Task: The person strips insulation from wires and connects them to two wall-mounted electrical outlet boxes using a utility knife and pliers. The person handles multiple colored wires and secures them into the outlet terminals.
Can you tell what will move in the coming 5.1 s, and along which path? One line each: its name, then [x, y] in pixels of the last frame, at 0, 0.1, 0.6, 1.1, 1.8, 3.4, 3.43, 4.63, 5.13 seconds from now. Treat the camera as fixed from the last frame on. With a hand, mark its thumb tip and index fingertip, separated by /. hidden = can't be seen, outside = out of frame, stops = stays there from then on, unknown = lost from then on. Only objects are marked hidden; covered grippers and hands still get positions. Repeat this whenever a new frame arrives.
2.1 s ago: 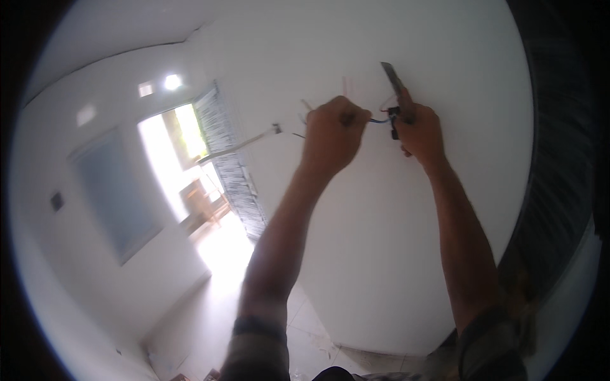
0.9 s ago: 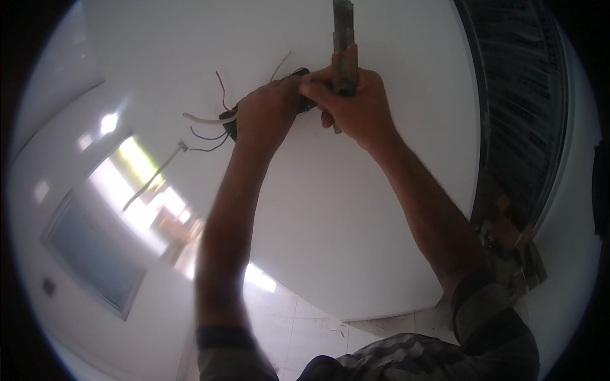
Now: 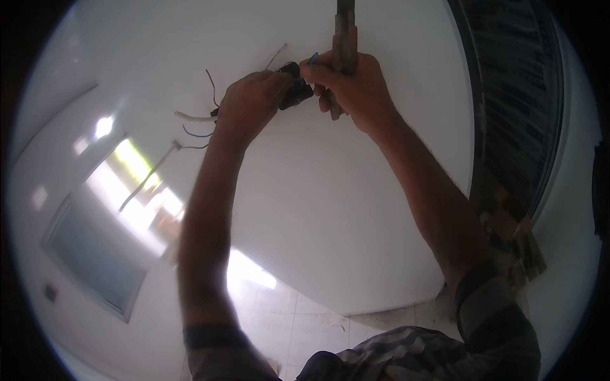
utility knife: [344, 50] [348, 47] [346, 44] [324, 45] [333, 40] [459, 148] [458, 148] [453, 175] [453, 175]
blue and black wire pair: [301, 70] [304, 71] [302, 73] [281, 71] [289, 67] [261, 97] [259, 97] [238, 77] [230, 83]
left hand: [285, 87]/[286, 79] [282, 89]/[281, 82] [279, 92]/[272, 95] [275, 89]/[266, 92] [265, 96]/[260, 89] [258, 85]/[266, 81] [260, 85]/[269, 81] [246, 74]/[242, 72] [226, 76]/[230, 77]
right hand: [303, 69]/[308, 74] [308, 63]/[313, 70] [309, 62]/[316, 70] [291, 68]/[294, 71] [302, 60]/[307, 66] [433, 152]/[431, 153] [433, 153]/[431, 154] [435, 175]/[434, 176] [433, 177]/[432, 178]

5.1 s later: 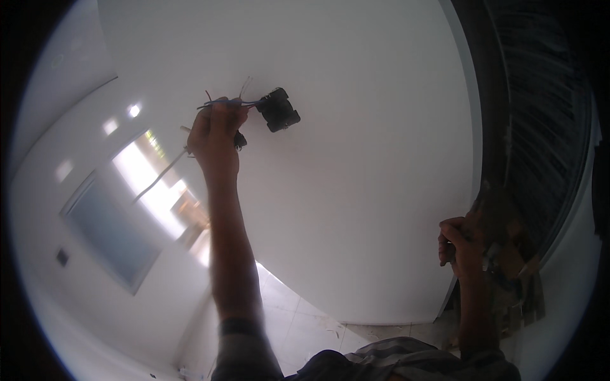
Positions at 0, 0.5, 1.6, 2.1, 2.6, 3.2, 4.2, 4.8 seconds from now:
utility knife: [467, 229] [465, 227] [442, 237] [437, 241] [429, 250] [421, 249] [291, 200] [279, 149]
blue and black wire pair: [232, 103] [235, 96] [241, 69] stops
short white cable: [199, 140] [199, 140] [199, 140] [212, 119] [234, 128] [235, 119] [241, 128] [247, 126]
left hand: [222, 100]/[229, 99] [246, 104]/[247, 94] [226, 92]/[225, 88] [184, 108]/[186, 110] [218, 136]/[233, 135] [230, 129]/[241, 136] [255, 132]/[261, 124] [269, 139]/[280, 146]
right hand: [445, 226]/[444, 227] [442, 225]/[442, 228] [422, 244]/[422, 246] [414, 250]/[415, 247] [410, 258]/[412, 254] [416, 253]/[411, 244] [286, 203]/[288, 163] [252, 122]/[262, 122]

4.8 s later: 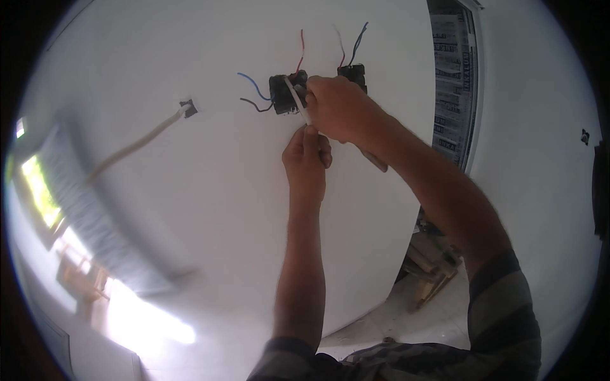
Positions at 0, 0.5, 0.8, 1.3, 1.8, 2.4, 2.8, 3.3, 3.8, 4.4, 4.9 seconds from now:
utility knife: [348, 131] [342, 130] [340, 131] [348, 125] [347, 124] [351, 135] [350, 141] [353, 155] [357, 160] [360, 165] [361, 164]
short white cable: [299, 104] [301, 100] [301, 100] [306, 105] [305, 104] [306, 106] [306, 112] [306, 112] [310, 117] stops
left hand: [310, 126]/[325, 134] [314, 127]/[332, 137] [314, 127]/[334, 135] [317, 128]/[337, 130] [319, 128]/[337, 131] [320, 131]/[338, 139] [302, 137]/[306, 145] [268, 138]/[265, 131] [295, 100]/[308, 93] [297, 112]/[298, 108] [299, 113]/[298, 109]
right hand: [311, 100]/[316, 104] [308, 96]/[316, 94] [306, 96]/[315, 93] [307, 88]/[316, 93] [312, 92]/[317, 104] [318, 102]/[324, 116] [316, 107]/[320, 119] [323, 120]/[323, 128] [326, 120]/[329, 137] [324, 126]/[330, 138] [330, 126]/[334, 141]

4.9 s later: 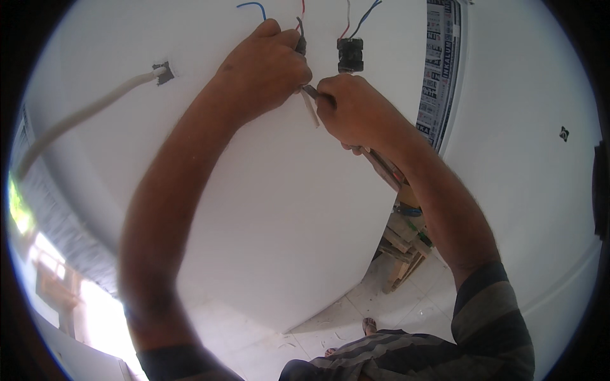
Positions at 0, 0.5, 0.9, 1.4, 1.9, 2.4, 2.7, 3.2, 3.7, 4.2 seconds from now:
utility knife: [360, 143] [362, 146] [366, 151] [366, 155] [369, 155] [375, 162] [378, 165] [370, 168] [371, 163] [372, 161]
left hand: [287, 85]/[286, 80] [289, 87]/[288, 89] [292, 91]/[287, 91] [289, 94]/[291, 87] [292, 105]/[297, 91] [293, 104]/[296, 91] [293, 102]/[296, 90] [290, 111]/[298, 97] [295, 110]/[305, 94] [295, 109]/[304, 94]
right hand: [326, 99]/[329, 116] [329, 105]/[334, 120] [333, 108]/[336, 122] [336, 115]/[338, 130] [337, 115]/[341, 131] [343, 121]/[348, 137] [346, 127]/[353, 143] [342, 130]/[347, 146] [343, 121]/[345, 137] [342, 119]/[345, 137]

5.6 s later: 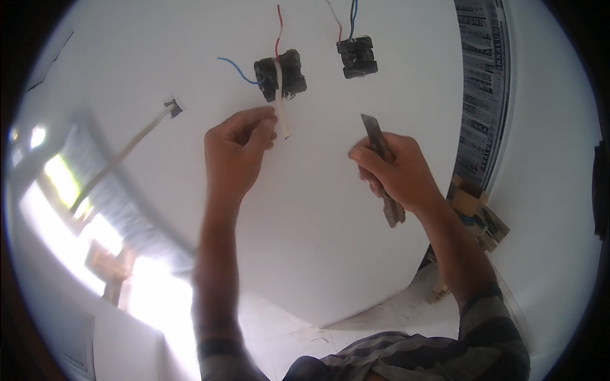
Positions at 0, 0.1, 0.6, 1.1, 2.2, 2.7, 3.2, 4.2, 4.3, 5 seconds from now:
utility knife: [383, 167] [369, 150] [336, 142] [330, 146] [334, 141] [335, 111] [317, 94] [318, 116] [320, 116] [325, 111]
short white cable: [279, 98] [279, 99] [281, 99] [277, 105] [289, 102] [289, 89] [272, 68] [267, 69] [269, 71] [270, 57]
white cable sheath strip: hidden hidden hidden hidden hidden hidden [283, 89] [283, 107] [287, 106] [296, 94]
left hand: [276, 120]/[273, 115] [276, 116]/[277, 122] [285, 120]/[289, 127] [283, 128]/[282, 131] [292, 133]/[295, 128] [290, 99]/[290, 104] [272, 43]/[261, 46] [262, 84]/[263, 29] [260, 90]/[261, 26] [294, 50]/[269, 67]
right hand: [355, 152]/[358, 164] [337, 135]/[342, 149] [301, 132]/[309, 140] [298, 138]/[303, 145] [304, 136]/[312, 142] [306, 103]/[303, 110] [289, 91]/[303, 97] [286, 103]/[295, 96] [286, 104]/[295, 95] [296, 96]/[292, 88]

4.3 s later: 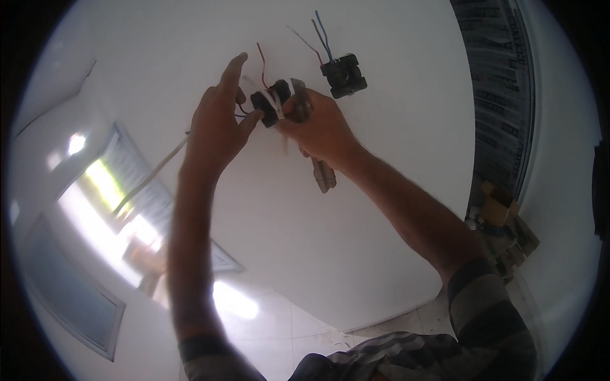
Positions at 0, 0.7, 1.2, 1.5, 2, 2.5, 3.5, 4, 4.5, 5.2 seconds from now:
utility knife: [311, 131] [315, 127] [315, 122] [323, 122] [316, 120] [308, 112] [406, 273] [325, 85] [310, 78] [310, 78]
short white cable: [265, 96] [265, 84] [260, 77] [258, 74] [262, 74] [260, 65] [250, 73] stops
white cable sheath strip: [283, 125] [291, 114] [290, 108] [290, 105] hidden hidden [295, 112] stops
left hand: [259, 113]/[250, 62] [281, 77]/[266, 92] [256, 61]/[250, 80] [247, 51]/[243, 72] [255, 50]/[249, 70] [251, 43]/[248, 67] [295, 108]/[292, 112] [294, 115]/[293, 109] stops
right hand: [278, 124]/[289, 115] [287, 117]/[286, 109] [295, 123]/[286, 105] [308, 127]/[305, 120] [305, 117]/[297, 96] [310, 111]/[308, 106] [410, 291]/[399, 265] [363, 91]/[326, 76] [336, 75]/[302, 70] [332, 72]/[307, 76]

